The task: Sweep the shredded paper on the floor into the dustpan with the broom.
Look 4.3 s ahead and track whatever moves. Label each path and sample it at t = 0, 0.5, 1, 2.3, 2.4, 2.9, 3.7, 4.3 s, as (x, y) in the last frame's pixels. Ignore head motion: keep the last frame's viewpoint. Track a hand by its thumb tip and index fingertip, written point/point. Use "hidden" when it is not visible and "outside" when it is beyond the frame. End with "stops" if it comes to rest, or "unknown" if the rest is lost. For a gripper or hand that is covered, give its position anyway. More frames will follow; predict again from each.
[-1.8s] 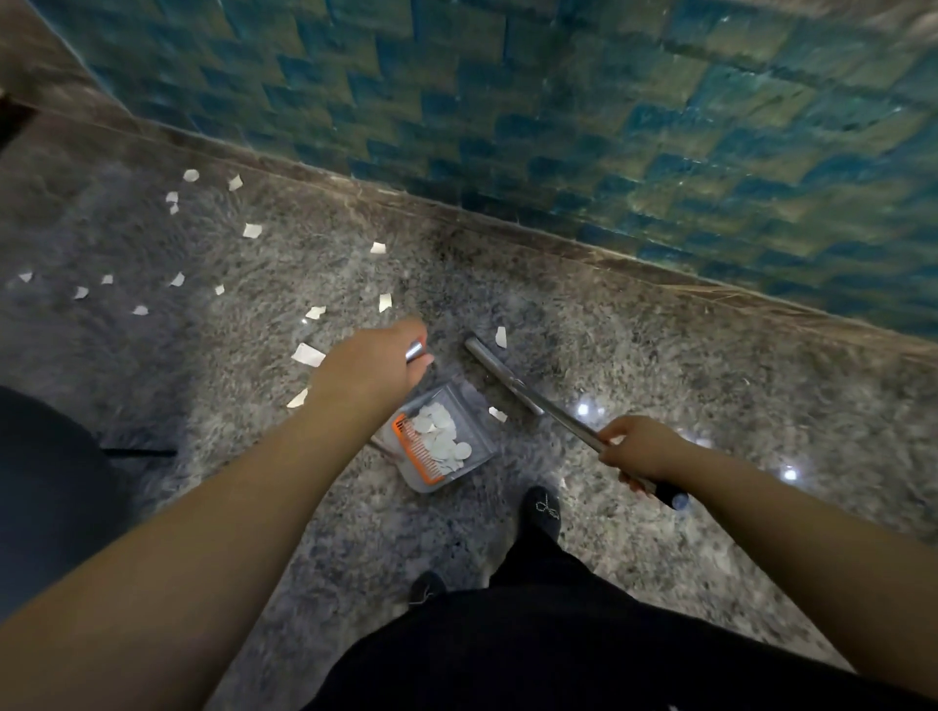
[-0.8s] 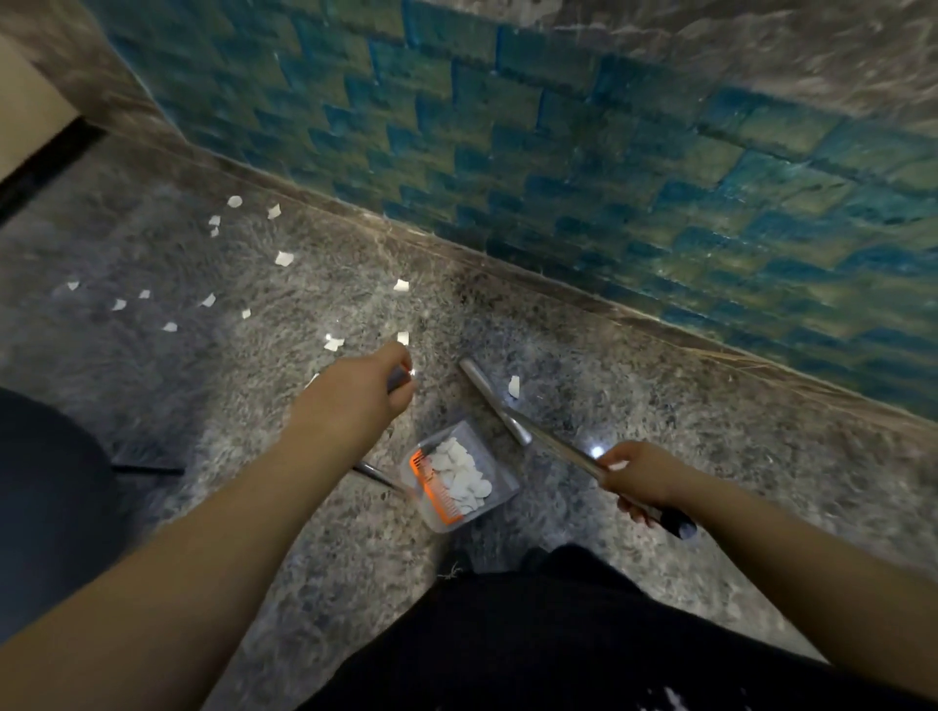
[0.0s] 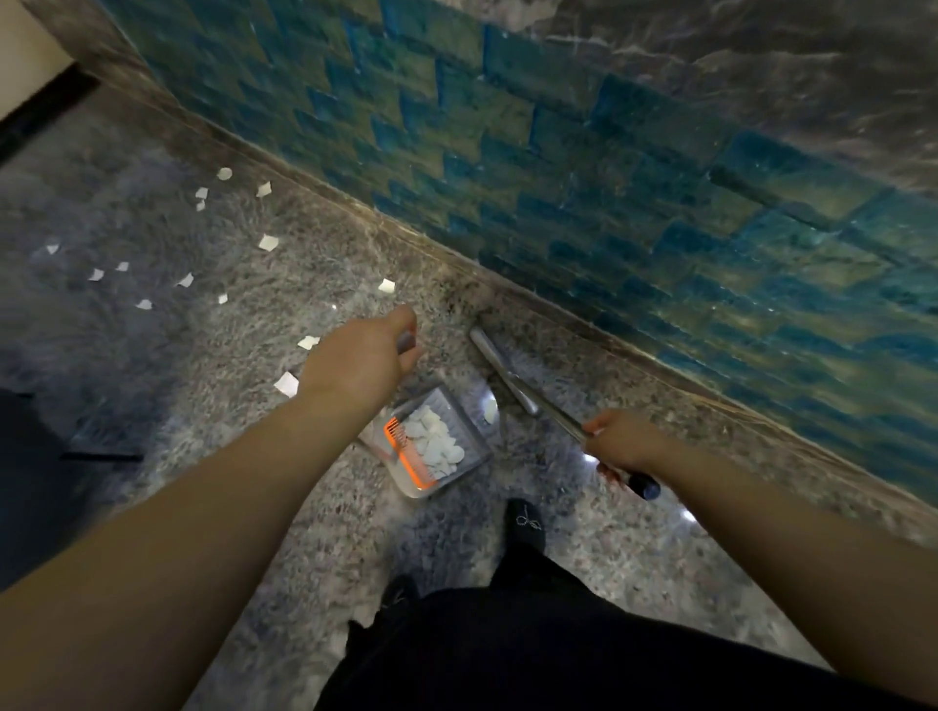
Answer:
grey broom with metal handle: (533, 396) (494, 405) (447, 356) (356, 287) (356, 265) (347, 180) (319, 284) (270, 300)
grey dustpan with orange comb: (431, 443) (436, 433) (350, 432) (260, 370) (257, 345) (253, 268) (245, 297) (175, 390)
left hand: (418, 344)/(400, 337) (387, 372)/(372, 359) (306, 369)/(287, 368) (181, 319)/(159, 321) (184, 299)/(163, 301) (189, 224)/(172, 229) (180, 264)/(161, 269) (52, 379)/(30, 390)
right hand: (587, 450)/(590, 447) (575, 439)/(565, 432) (517, 384)/(510, 383) (419, 307)/(421, 292) (417, 275)/(417, 271) (394, 184)/(400, 193) (383, 264)/(380, 272) (334, 291)/(329, 289)

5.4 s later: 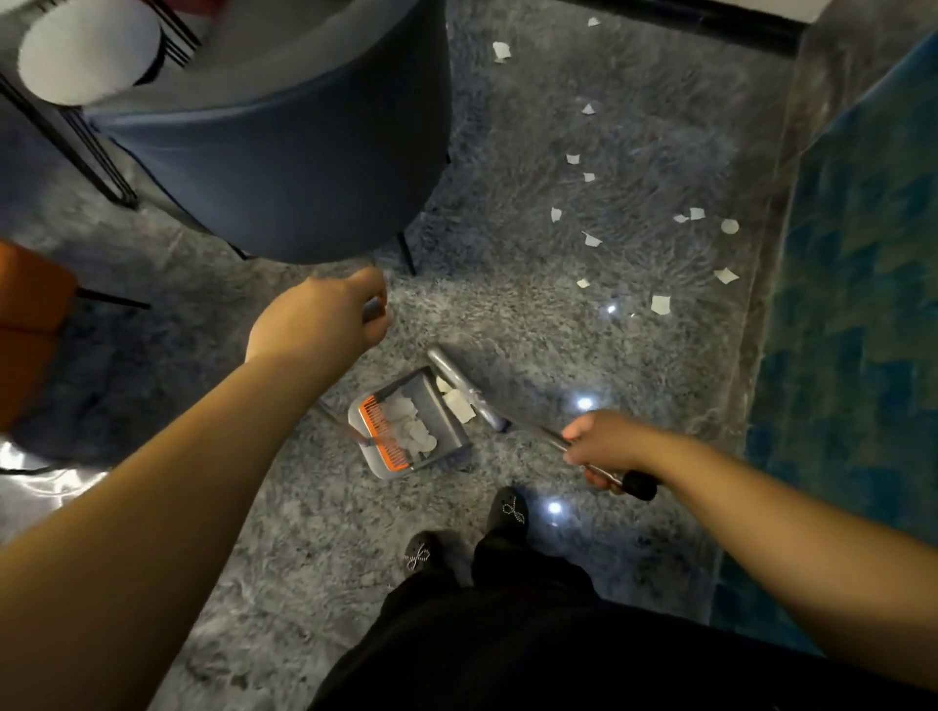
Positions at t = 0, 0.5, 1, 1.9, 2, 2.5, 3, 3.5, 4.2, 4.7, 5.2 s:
grey broom with metal handle: (510, 415) (491, 382) (615, 277) (813, 192) (802, 193) (683, 189) (674, 179) (656, 178) (658, 181) (664, 183) (666, 162)
grey dustpan with orange comb: (407, 425) (404, 383) (539, 235) (687, 126) (685, 123) (650, 119) (627, 114) (600, 117) stops
white paper scrap: (661, 305) (661, 305) (661, 305) (661, 305) (661, 305) (593, 290) (591, 276) (588, 259) (603, 218) (619, 175) (642, 100)
left hand: (387, 312)/(372, 303) (381, 260)/(364, 252) (515, 138)/(498, 132) (686, 25)/(675, 18) (681, 25)/(670, 18) (645, 33)/(634, 24) (624, 36)/(611, 27) (599, 42)/(587, 35) (600, 35)/(587, 27) stops
right hand: (576, 460)/(566, 451) (567, 438)/(558, 414) (660, 349)/(655, 340) (851, 249)/(855, 241) (840, 246)/(846, 236) (741, 229)/(728, 238) (733, 229)/(722, 235) (694, 220)/(685, 220) (706, 229)/(703, 229) (704, 226)/(704, 229) (712, 218)/(709, 216)

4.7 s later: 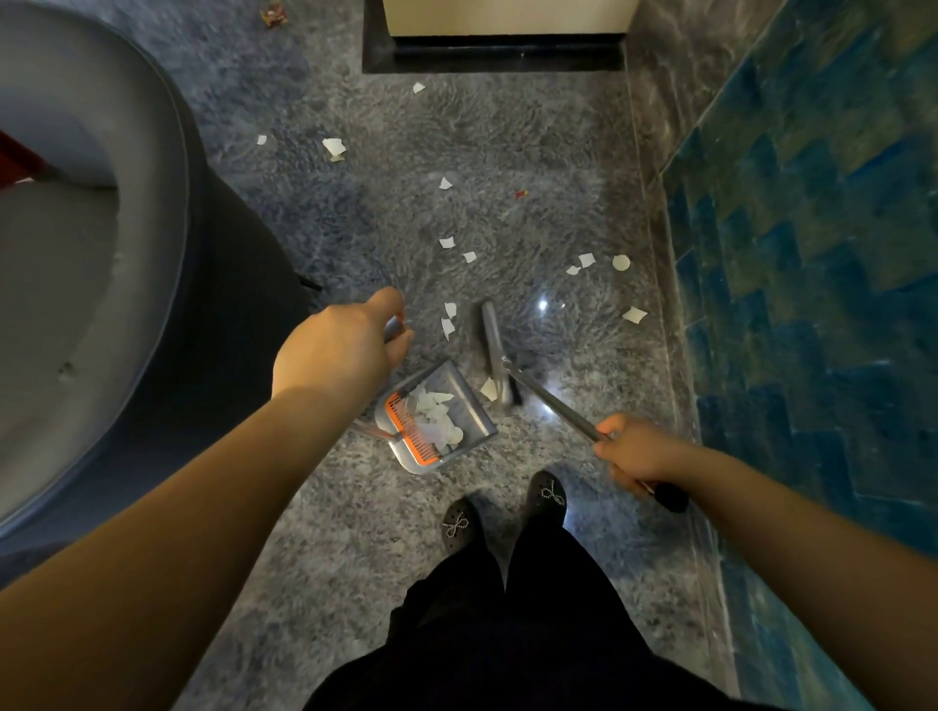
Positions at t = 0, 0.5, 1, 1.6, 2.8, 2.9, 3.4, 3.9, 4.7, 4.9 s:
grey broom with metal handle: (539, 391) (533, 378) (504, 377) (526, 360) (483, 177) (482, 193) (457, 293) (494, 295) (710, 200) (742, 177)
grey dustpan with orange comb: (434, 418) (431, 421) (430, 426) (420, 410) (410, 239) (406, 243) (388, 291) (394, 323) (617, 166) (640, 139)
white paper scrap: (490, 388) (477, 388) (437, 398) hidden hidden hidden hidden hidden hidden hidden
left hand: (406, 325)/(387, 321) (402, 328)/(382, 323) (403, 336)/(384, 332) (349, 320)/(330, 319) (337, 158)/(324, 159) (334, 159)/(321, 160) (316, 212)/(298, 215) (324, 242)/(307, 236) (594, 87)/(579, 80) (642, 45)/(622, 39)
right hand: (598, 445)/(599, 439) (603, 445)/(599, 434) (571, 435)/(569, 421) (593, 419)/(592, 405) (549, 170)/(546, 172) (551, 188)/(547, 190) (545, 303)/(537, 303) (573, 336)/(568, 328) (764, 251)/(757, 252) (793, 220)/(783, 222)

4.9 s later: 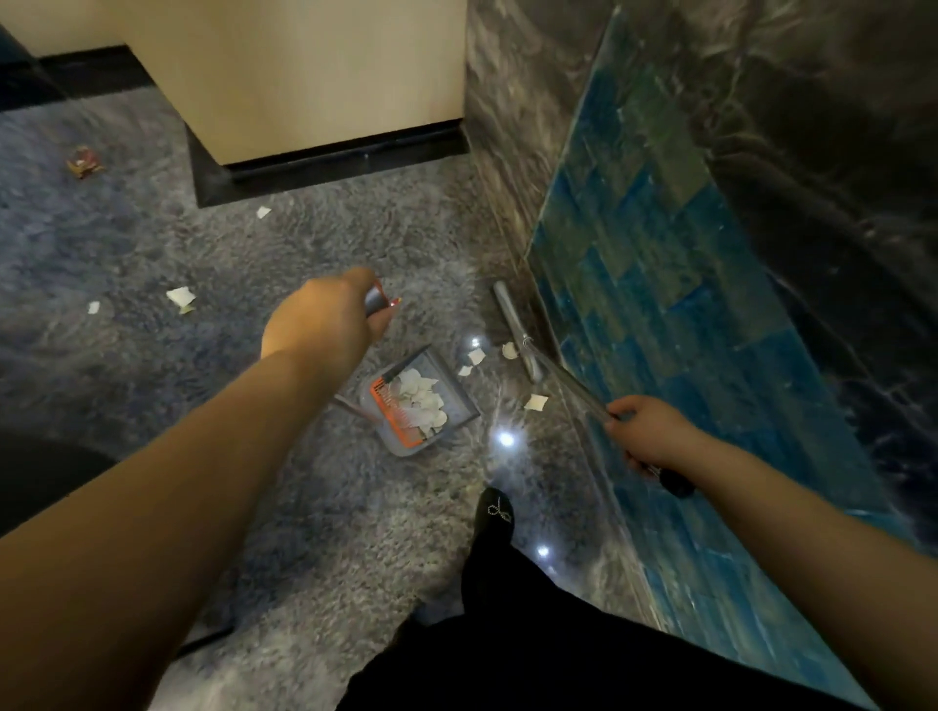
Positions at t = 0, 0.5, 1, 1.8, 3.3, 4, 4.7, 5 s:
grey broom with metal handle: (554, 369) (539, 329) (482, 356) (582, 399) (571, 395) (424, 305) (366, 197) (330, 190)
grey dustpan with orange comb: (418, 402) (439, 344) (414, 346) (481, 354) (512, 384) (307, 342) (224, 251) (232, 212)
white paper scrap: (536, 402) (536, 402) (536, 402) (542, 378) hidden hidden hidden hidden
left hand: (388, 307)/(367, 300) (392, 242)/(376, 241) (382, 228)/(364, 228) (516, 284)/(502, 268) (504, 287)/(492, 273) (216, 262)/(196, 266) (130, 179)/(107, 189) (127, 146)/(109, 157)
right hand: (610, 422)/(606, 410) (596, 373)/(597, 380) (552, 403)/(546, 401) (612, 486)/(609, 472) (640, 459)/(629, 446) (492, 331)/(493, 333) (410, 206)/(416, 214) (377, 187)/(385, 195)

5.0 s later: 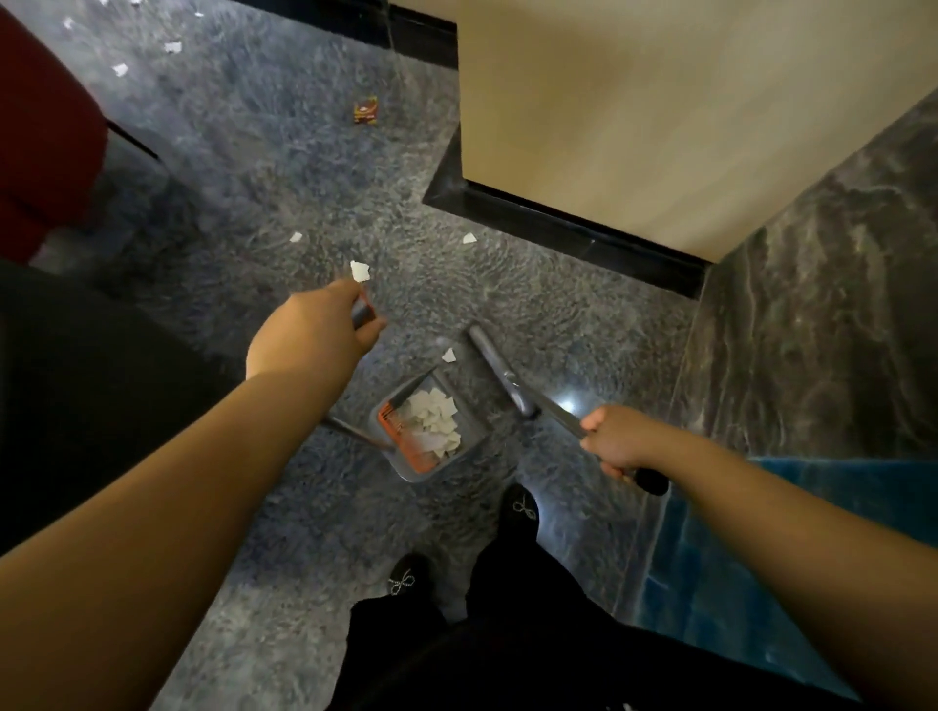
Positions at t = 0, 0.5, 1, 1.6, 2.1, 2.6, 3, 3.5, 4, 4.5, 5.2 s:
grey broom with metal handle: (536, 396) (487, 408) (521, 381) (447, 436) (441, 427) (371, 392) (336, 268) (319, 158) (296, 183) (269, 117) (217, 72)
grey dustpan with orange comb: (428, 425) (417, 426) (398, 440) (359, 475) (302, 515) (191, 453) (174, 315) (203, 189) (206, 161) (171, 106) (95, 71)
left hand: (381, 314)/(359, 311) (364, 322)/(342, 323) (350, 345)/(328, 339) (327, 383)/(306, 376) (234, 426)/(209, 428) (82, 385)/(60, 383) (82, 246)/(63, 253) (119, 118)/(99, 128) (121, 80)/(102, 93) (64, 43)/(41, 48) outside
right hand: (585, 440)/(587, 436) (566, 427)/(556, 409) (584, 415)/(580, 397) (532, 474)/(527, 449) (502, 479)/(504, 455) (427, 441)/(436, 418) (391, 296)/(399, 283) (358, 161)/(362, 158) (364, 163)/(360, 170) (333, 118)/(335, 122) (247, 71)/(263, 80)

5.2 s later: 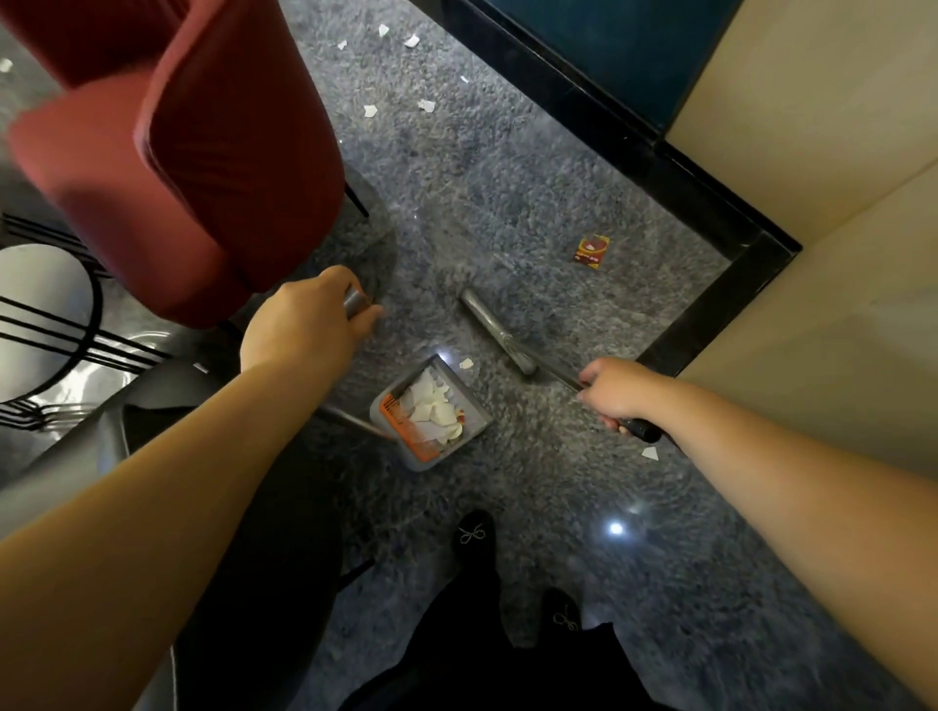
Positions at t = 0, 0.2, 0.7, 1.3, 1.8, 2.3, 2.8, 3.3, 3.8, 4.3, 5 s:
grey broom with metal handle: (533, 359) (494, 352) (489, 384) (673, 456) (878, 562) (848, 555) (861, 517) (806, 363) (751, 215) (749, 106) (686, 92)
grey dustpan with orange comb: (429, 413) (413, 392) (405, 395) (591, 434) (769, 495) (819, 518) (803, 518) (729, 343) (656, 170) (650, 79) (642, 41)
red and yellow snack wrapper: (591, 251) (591, 251) (591, 251) (591, 251) (591, 251) (591, 251) (591, 251) (591, 251) (591, 251) (591, 251) (549, 272)
left hand: (379, 301)/(352, 298) (361, 291)/(335, 290) (361, 286)/(337, 289) (588, 342)/(574, 329) (810, 405)/(782, 382) (836, 425)/(810, 405) (794, 393)/(765, 381) (702, 235)/(672, 229) (631, 76)/(610, 69) outside outside
right hand: (578, 393)/(580, 382) (545, 378)/(549, 387) (573, 421)/(566, 403) (754, 538)/(739, 523) outside (924, 645)/(904, 636) outside/(927, 593) (877, 443)/(857, 424) (804, 269)/(792, 266) (792, 129)/(787, 135) (762, 94)/(755, 120)

